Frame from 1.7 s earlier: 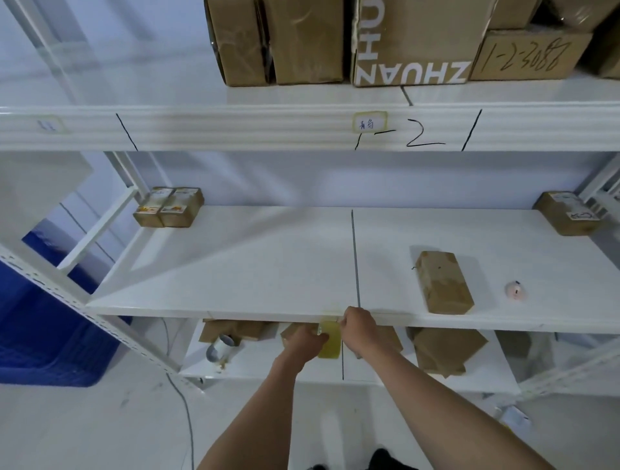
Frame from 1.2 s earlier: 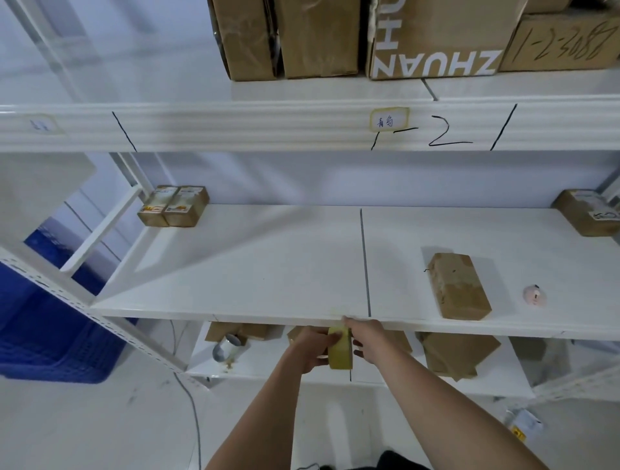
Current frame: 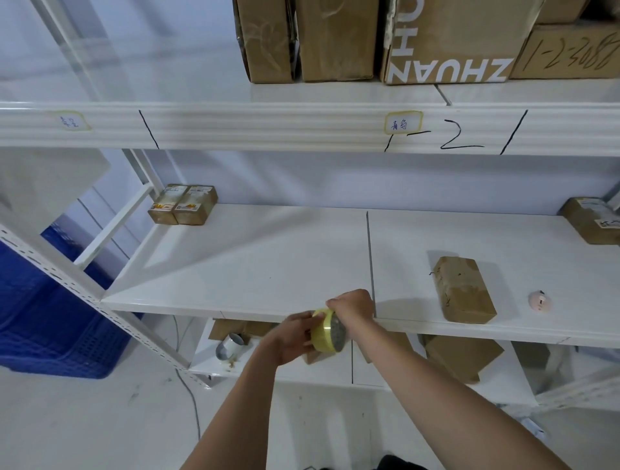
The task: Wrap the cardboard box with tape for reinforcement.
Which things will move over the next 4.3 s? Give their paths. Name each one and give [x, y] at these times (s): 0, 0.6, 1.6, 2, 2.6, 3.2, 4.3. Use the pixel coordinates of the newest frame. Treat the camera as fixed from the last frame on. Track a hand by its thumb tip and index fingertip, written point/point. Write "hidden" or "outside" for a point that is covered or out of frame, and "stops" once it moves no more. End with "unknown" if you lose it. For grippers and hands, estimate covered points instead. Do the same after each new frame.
yellowish tape roll: [327, 331] [357, 309] [433, 287] [421, 282] [419, 289] [417, 290] [415, 294]
left hand: [323, 316]/[330, 319] [358, 296]/[347, 306] [443, 269]/[429, 276] [445, 269]/[422, 271] [447, 276]/[422, 277] [443, 279]/[420, 277] [442, 282]/[416, 280]
right hand: [327, 304]/[330, 306] [387, 288]/[388, 291] [495, 268]/[499, 272] [495, 273]/[498, 278] [494, 283]/[498, 288] [491, 283]/[496, 288] [488, 302]/[487, 303]

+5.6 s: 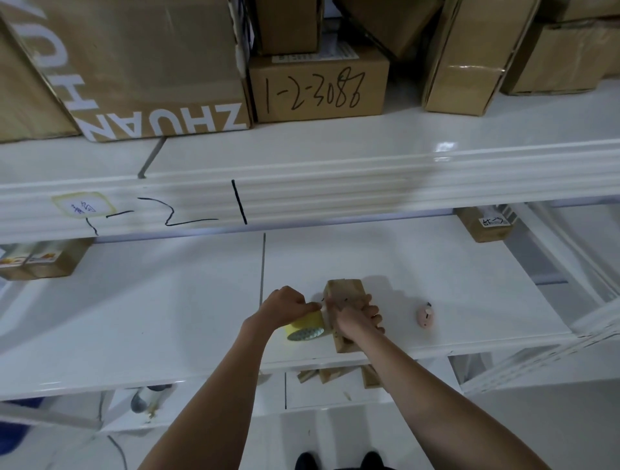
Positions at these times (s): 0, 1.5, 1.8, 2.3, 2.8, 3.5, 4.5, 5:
yellowish tape roll: [305, 326] [300, 328] [293, 331] [286, 334] [292, 320] [306, 301] [311, 307] [297, 307]
small brown cardboard box: [347, 314] [343, 315] [341, 317] [343, 316] [347, 306] [343, 291] [343, 307] [342, 299]
left hand: [318, 301]/[296, 317] [318, 318]/[301, 320] [313, 323]/[291, 324] [316, 317]/[285, 328] [307, 300]/[291, 309] [324, 284]/[304, 294] [320, 289]/[296, 300] [319, 294]/[293, 298]
right hand: [326, 293]/[372, 295] [323, 310]/[369, 303] [320, 314]/[366, 301] [315, 309]/[372, 296] [334, 292]/[350, 301] [343, 273]/[333, 286] [334, 301]/[342, 305] [343, 295]/[343, 298]

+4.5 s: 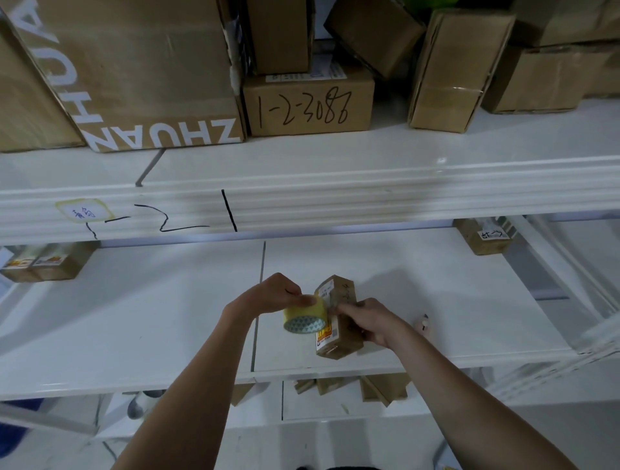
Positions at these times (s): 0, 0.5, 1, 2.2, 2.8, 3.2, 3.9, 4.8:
yellowish tape roll: [305, 315] [292, 315] [299, 316] [287, 311] [295, 315] [298, 314] [281, 317] [303, 306]
small brown cardboard box: [338, 317] [337, 308] [339, 306] [344, 295] [341, 301] [339, 304] [345, 304] [336, 302]
right hand: [329, 310]/[338, 314] [338, 304]/[339, 307] [333, 296]/[332, 298] [337, 292]/[334, 289] [346, 277]/[332, 295] [320, 297]/[333, 304] [335, 299]/[346, 304] [324, 292]/[329, 295]

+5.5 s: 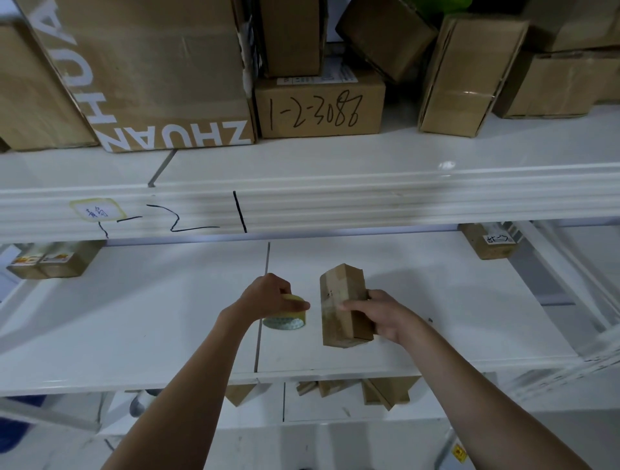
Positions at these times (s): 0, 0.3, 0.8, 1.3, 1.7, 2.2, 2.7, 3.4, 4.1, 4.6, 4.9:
yellowish tape roll: [285, 314] [289, 313] [285, 310] [302, 307] [302, 307] [310, 312] [290, 313] [308, 308] [288, 311] [304, 310] [301, 315]
small brown cardboard box: [346, 305] [348, 302] [352, 297] [345, 292] [343, 297] [351, 305] [352, 301] [344, 298] [350, 300] [348, 294] [345, 297]
left hand: [307, 303]/[286, 304] [306, 298]/[279, 307] [309, 297]/[281, 304] [318, 296]/[291, 300] [326, 298]/[296, 301] [317, 297]/[301, 309] [310, 300]/[289, 305] [329, 299]/[306, 300] [308, 299]/[283, 303] [322, 299]/[297, 307] [322, 304]/[298, 308]
right hand: [337, 307]/[341, 300] [341, 303]/[345, 297] [349, 296]/[349, 292] [349, 288]/[339, 288] [350, 288]/[339, 296] [338, 306]/[346, 305] [344, 305]/[351, 296] [331, 296]/[332, 295] [350, 303]/[348, 297] [354, 294]/[341, 293] [352, 295]/[344, 291]

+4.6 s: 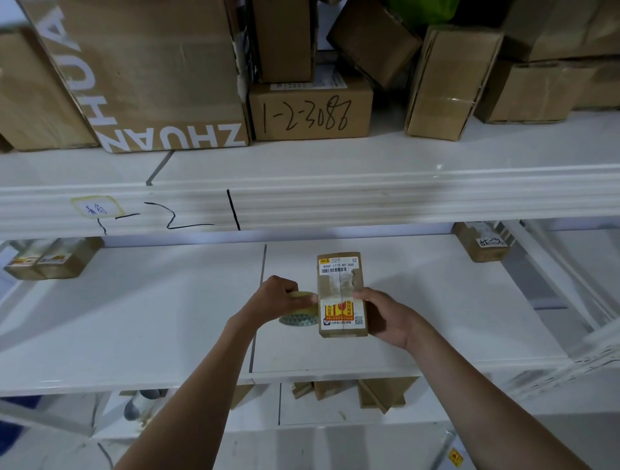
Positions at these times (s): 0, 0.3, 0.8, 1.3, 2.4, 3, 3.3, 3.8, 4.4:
yellowish tape roll: [298, 310] [296, 315] [308, 318] [286, 317] [308, 320] [287, 320] [296, 323] [296, 325] [296, 337]
small brown cardboard box: [342, 295] [339, 298] [345, 308] [351, 305] [344, 313] [348, 306] [343, 302] [345, 312] [349, 331]
left hand: [316, 299]/[291, 307] [316, 304]/[293, 309] [319, 296]/[308, 312] [310, 304]/[282, 309] [322, 299]/[299, 313] [308, 306]/[280, 311] [317, 312]/[285, 316] [322, 314]/[296, 314] [313, 327]/[301, 329]
right hand: [348, 295]/[335, 293] [346, 295]/[338, 292] [327, 308]/[339, 306] [338, 306]/[349, 303] [332, 309]/[341, 309] [342, 302]/[347, 303] [345, 298]/[343, 300] [338, 305]/[344, 307] [343, 331]/[357, 333]

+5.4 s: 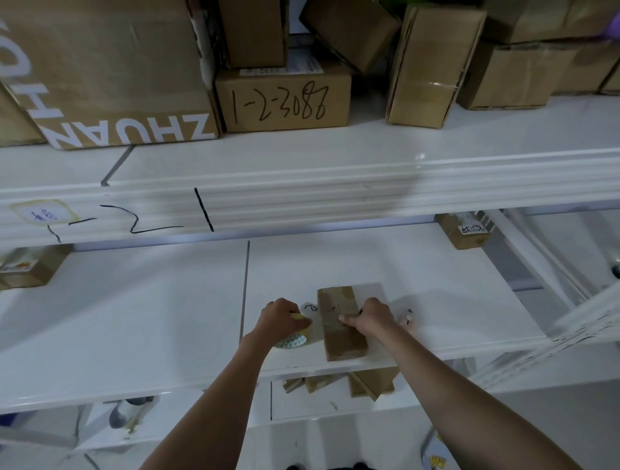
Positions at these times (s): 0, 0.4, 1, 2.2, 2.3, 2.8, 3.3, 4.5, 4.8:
yellowish tape roll: [293, 332] [292, 333] [294, 333] [291, 333] [290, 333] [291, 332] [289, 334] [301, 328] [304, 341]
small pink cutter: [407, 318] hidden hidden [321, 322] [320, 322] [323, 330] [330, 321] [379, 316] [384, 322]
left hand: [309, 320]/[300, 323] [309, 320]/[298, 324] [309, 320]/[301, 322] [302, 321]/[296, 324] [302, 320]/[296, 325] [304, 319]/[299, 317] [305, 319]/[310, 320] [295, 300]/[301, 304] [309, 316]/[308, 316]
right hand: [338, 313]/[359, 319] [408, 321]/[418, 318] [399, 310]/[409, 306] [312, 323]/[316, 318] [313, 323]/[316, 322] [317, 334]/[321, 336] [323, 319]/[326, 318] [376, 309]/[387, 307] [301, 311]/[303, 314]

